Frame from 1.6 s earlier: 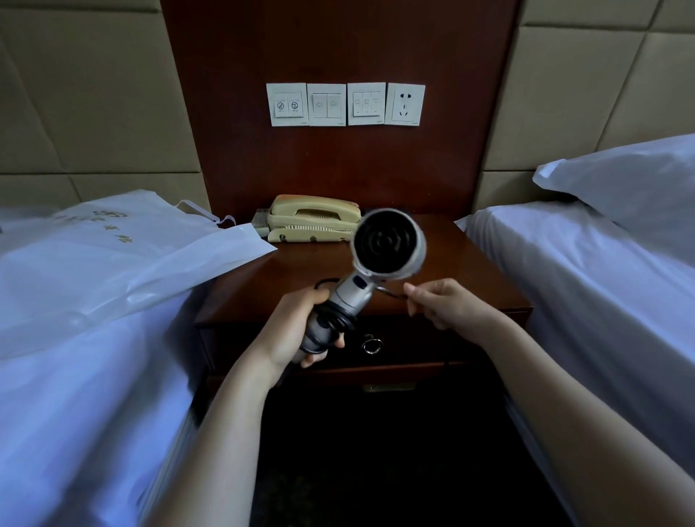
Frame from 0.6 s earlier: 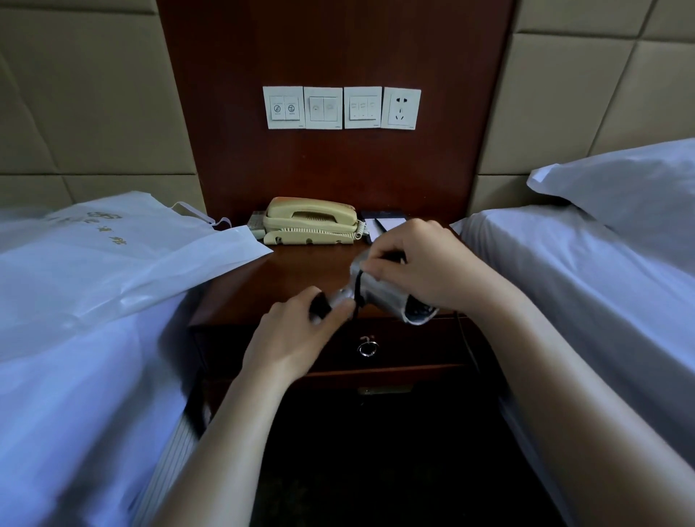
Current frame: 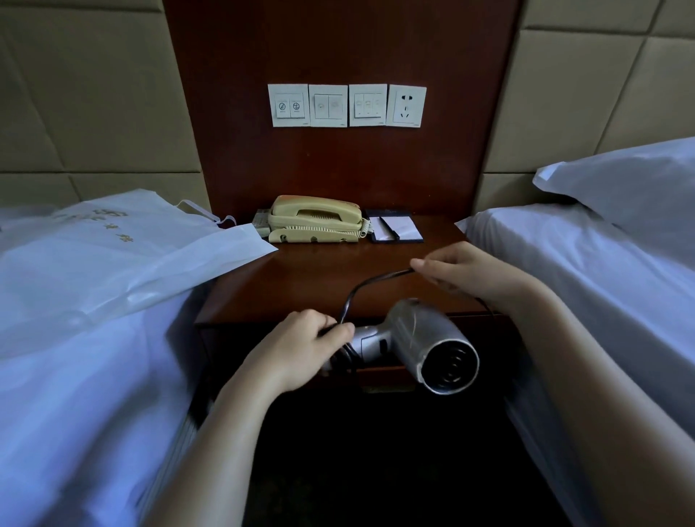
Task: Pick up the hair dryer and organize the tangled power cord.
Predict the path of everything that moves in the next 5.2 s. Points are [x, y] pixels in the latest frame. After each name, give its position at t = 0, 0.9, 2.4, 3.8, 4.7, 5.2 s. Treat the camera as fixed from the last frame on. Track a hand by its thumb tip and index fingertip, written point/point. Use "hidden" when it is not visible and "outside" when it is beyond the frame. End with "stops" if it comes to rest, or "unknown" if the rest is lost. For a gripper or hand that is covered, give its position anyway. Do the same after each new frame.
silver hair dryer with black cord: [393, 338] [319, 265] [409, 352] [357, 299] [391, 340] [370, 327]
left hand: [351, 323]/[333, 357] [283, 277]/[316, 303] [373, 332]/[358, 357] [327, 291]/[311, 324] [367, 318]/[340, 347] [338, 299]/[318, 342]
right hand: [406, 260]/[442, 281] [386, 315]/[400, 341] [397, 256]/[423, 284] [372, 307]/[393, 319] [379, 267]/[408, 302] [386, 296]/[415, 306]

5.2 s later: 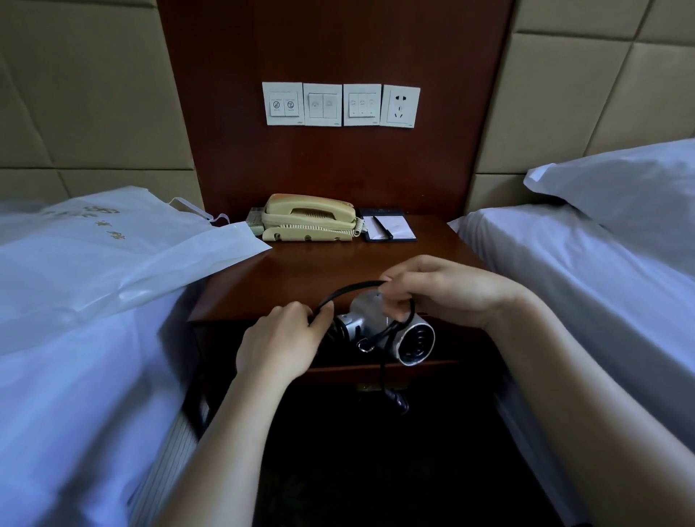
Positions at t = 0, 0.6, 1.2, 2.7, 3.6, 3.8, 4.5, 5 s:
silver hair dryer with black cord: [364, 324] [374, 360] [333, 288] [320, 280] [385, 363] [378, 350] [307, 269] [329, 282]
left hand: [332, 297]/[312, 339] [333, 319]/[300, 349] [287, 292]/[307, 321] [313, 311]/[287, 290] [359, 380]/[364, 368] [355, 371]/[359, 360] [294, 288]/[302, 303] [330, 325]/[302, 301]
right hand: [379, 293]/[407, 303] [399, 270]/[413, 285] [400, 299]/[402, 330] [359, 245]/[364, 255] [408, 281]/[412, 303] [402, 308]/[411, 324] [361, 323]/[370, 356] [344, 311]/[348, 303]

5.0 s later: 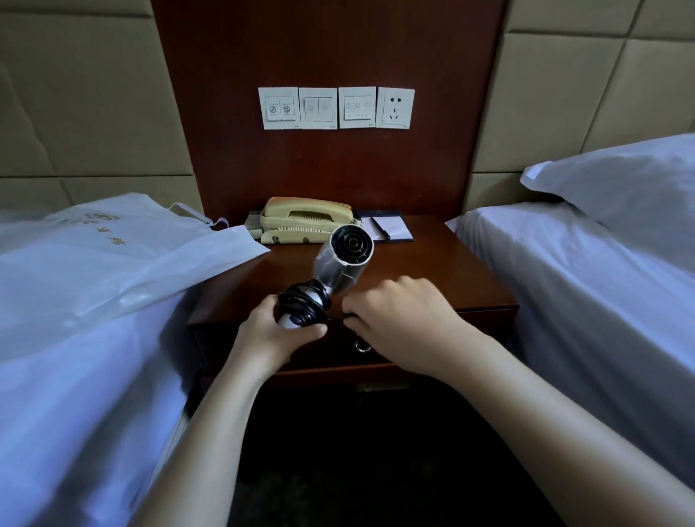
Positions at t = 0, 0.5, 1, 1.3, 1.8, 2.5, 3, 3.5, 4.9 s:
silver hair dryer with black cord: [324, 283] [374, 348] [374, 306] [319, 250] [311, 262] [318, 277] [305, 284] [309, 283] [327, 286]
left hand: [326, 325]/[299, 302] [342, 383]/[347, 345] [330, 357]/[342, 358] [310, 293]/[324, 311] [320, 280]/[342, 299] [321, 280]/[351, 291] [299, 275]/[337, 285] [311, 274]/[342, 282] [344, 281]/[367, 289]
right hand: [338, 311]/[342, 303] [373, 289]/[409, 287] [394, 304]/[389, 306] [360, 283]/[356, 282] [346, 287]/[328, 286] [351, 276]/[356, 284] [335, 292]/[335, 312] [343, 282]/[363, 317] [353, 287]/[361, 312]

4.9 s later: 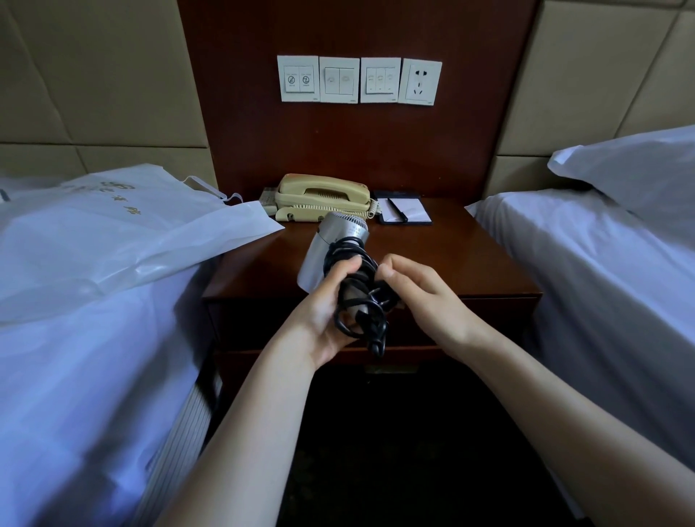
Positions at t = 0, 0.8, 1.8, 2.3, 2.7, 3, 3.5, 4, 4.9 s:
silver hair dryer with black cord: [347, 263] [351, 259] [327, 255] [334, 257] [341, 255] [342, 255] [336, 247] [340, 245] [319, 227]
left hand: [366, 260]/[388, 269] [369, 257]/[385, 269] [339, 254]/[351, 269] [343, 255]/[365, 270] [352, 252]/[374, 266] [350, 251]/[372, 265] [349, 244]/[370, 253] [346, 247]/[371, 256] [332, 235]/[319, 223]
right hand: [376, 265]/[384, 291] [366, 278]/[369, 289] [346, 305]/[351, 298] [356, 300]/[362, 298] [378, 299]/[365, 288] [374, 293]/[363, 275] [377, 280]/[360, 253] [376, 268]/[361, 255] [364, 280]/[351, 290]

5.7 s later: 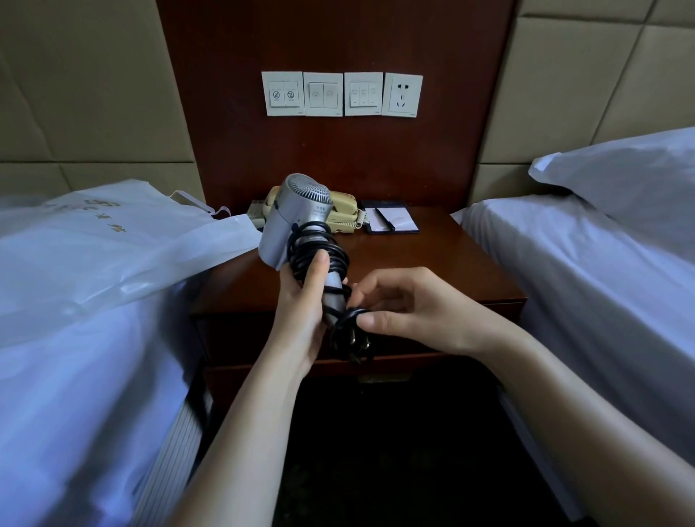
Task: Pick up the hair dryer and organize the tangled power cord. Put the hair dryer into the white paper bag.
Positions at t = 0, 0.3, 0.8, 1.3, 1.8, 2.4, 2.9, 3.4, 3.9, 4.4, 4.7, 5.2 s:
silver hair dryer with black cord: [311, 242] [312, 243] [304, 248] [278, 250] [300, 251] [338, 257] [358, 264] [327, 259] [347, 260] [378, 231] [456, 216] [548, 262]
white paper bag with gold logo: [102, 250] [102, 250] [102, 250] [102, 250] [102, 250] [102, 250] [102, 250] [102, 250] [36, 245] [108, 160] [298, 98] [418, 221]
left hand: [320, 249]/[318, 245] [321, 249]/[323, 242] [305, 247]/[328, 254] [292, 242]/[280, 247] [340, 257]/[313, 254] [354, 280]/[336, 266] [312, 272]/[327, 268] [191, 281]/[157, 246] [163, 271]/[144, 270] [208, 185]/[204, 189] [305, 164]/[301, 165] [407, 269]/[398, 239]
right hand: [354, 321]/[351, 311] [351, 306]/[351, 310] [337, 293]/[348, 303] [364, 276]/[348, 295] [336, 323]/[344, 264] [336, 262]/[331, 274] [356, 249]/[339, 271] [322, 245]/[313, 264] [343, 248]/[334, 264] [380, 221]/[361, 240] [465, 203]/[431, 219] [553, 246]/[528, 264]

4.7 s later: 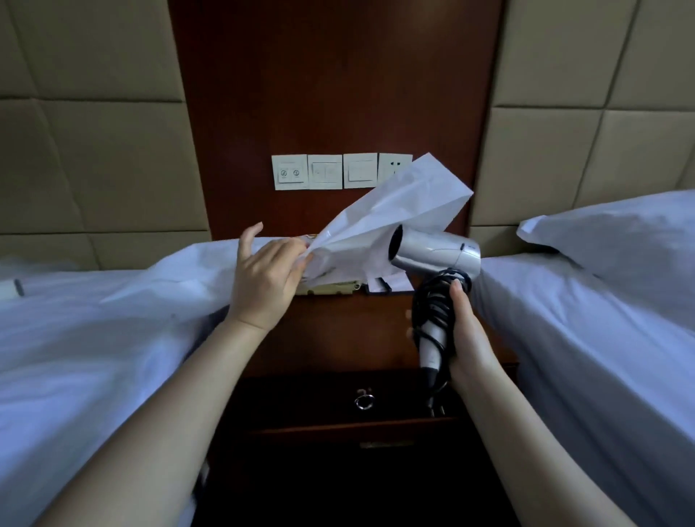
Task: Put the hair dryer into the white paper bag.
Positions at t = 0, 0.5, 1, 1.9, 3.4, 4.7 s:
silver hair dryer with black cord: [439, 290] [528, 332] [537, 341] [525, 355] [469, 376] [363, 321]
white paper bag with gold logo: [285, 252] [392, 314] [377, 337] [407, 377] [470, 440] [300, 353]
left hand: [303, 249]/[300, 249] [399, 337]/[391, 306] [331, 363]/[339, 334] [462, 391]/[432, 385] [399, 353]/[402, 373] [295, 307]/[301, 322]
right hand: [446, 279]/[417, 293] [531, 318]/[510, 333] [544, 326]/[519, 346] [528, 335]/[506, 358] [472, 361]/[467, 395] [349, 311]/[363, 322]

